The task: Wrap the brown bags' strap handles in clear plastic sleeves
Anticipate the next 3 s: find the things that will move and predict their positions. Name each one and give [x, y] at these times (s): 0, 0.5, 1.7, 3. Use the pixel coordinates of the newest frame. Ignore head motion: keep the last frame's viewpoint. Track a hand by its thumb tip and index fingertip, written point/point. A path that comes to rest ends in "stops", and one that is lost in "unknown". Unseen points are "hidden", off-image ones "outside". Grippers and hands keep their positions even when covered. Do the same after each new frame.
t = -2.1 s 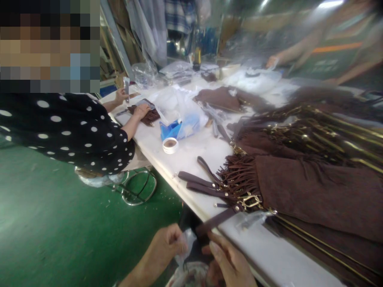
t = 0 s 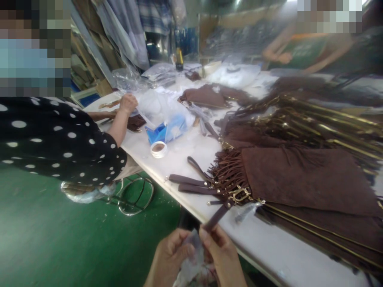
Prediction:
brown fringed suede bag with wrist strap: [299, 179] [302, 183] [304, 187] [303, 189]
clear plastic strap sleeve: [191, 255] [189, 249] [213, 241] [236, 242]
left hand: [195, 245]/[195, 246] [193, 239]/[191, 247] [216, 224]/[219, 228] [241, 204]/[242, 201]
right hand: [202, 229]/[201, 231] [229, 233]/[226, 237] [260, 211]/[255, 214] [256, 212]/[243, 204]

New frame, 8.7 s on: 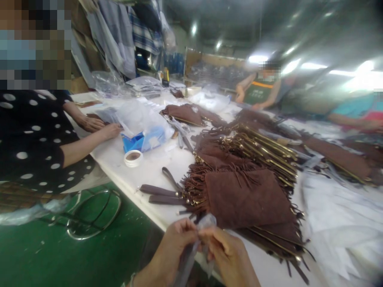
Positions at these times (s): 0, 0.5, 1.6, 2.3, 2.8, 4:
clear plastic strap sleeve: [188, 260] [188, 260] [193, 262] [195, 260] [198, 256] [199, 259]
left hand: [202, 236]/[198, 234] [201, 240]/[199, 240] [203, 238]/[198, 245] [202, 238]/[196, 246] [204, 242]/[198, 244] [204, 242]/[200, 242]
right hand: [206, 236]/[198, 241] [210, 245]/[196, 240] [208, 242]/[206, 230] [208, 241]/[209, 237] [211, 244]/[202, 249] [215, 243]/[206, 247]

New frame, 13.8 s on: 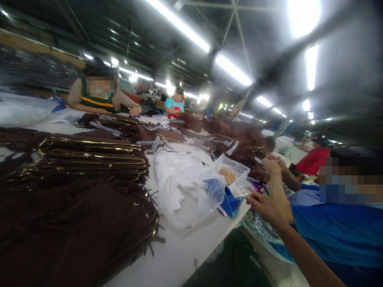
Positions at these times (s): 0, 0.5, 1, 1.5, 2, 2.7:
brown fringed suede bag with wrist strap: hidden hidden [94, 239] [103, 233] [105, 234] [102, 236]

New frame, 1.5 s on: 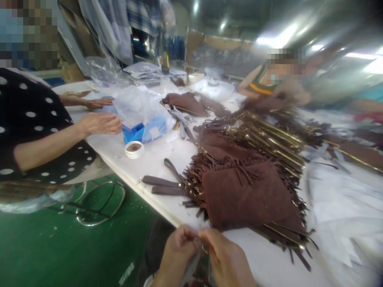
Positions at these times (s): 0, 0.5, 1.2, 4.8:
brown fringed suede bag with wrist strap: [244, 195] [244, 196] [241, 195] [232, 165]
right hand: [210, 243]/[199, 243] [209, 250]/[199, 244] [213, 246]/[203, 227] unknown

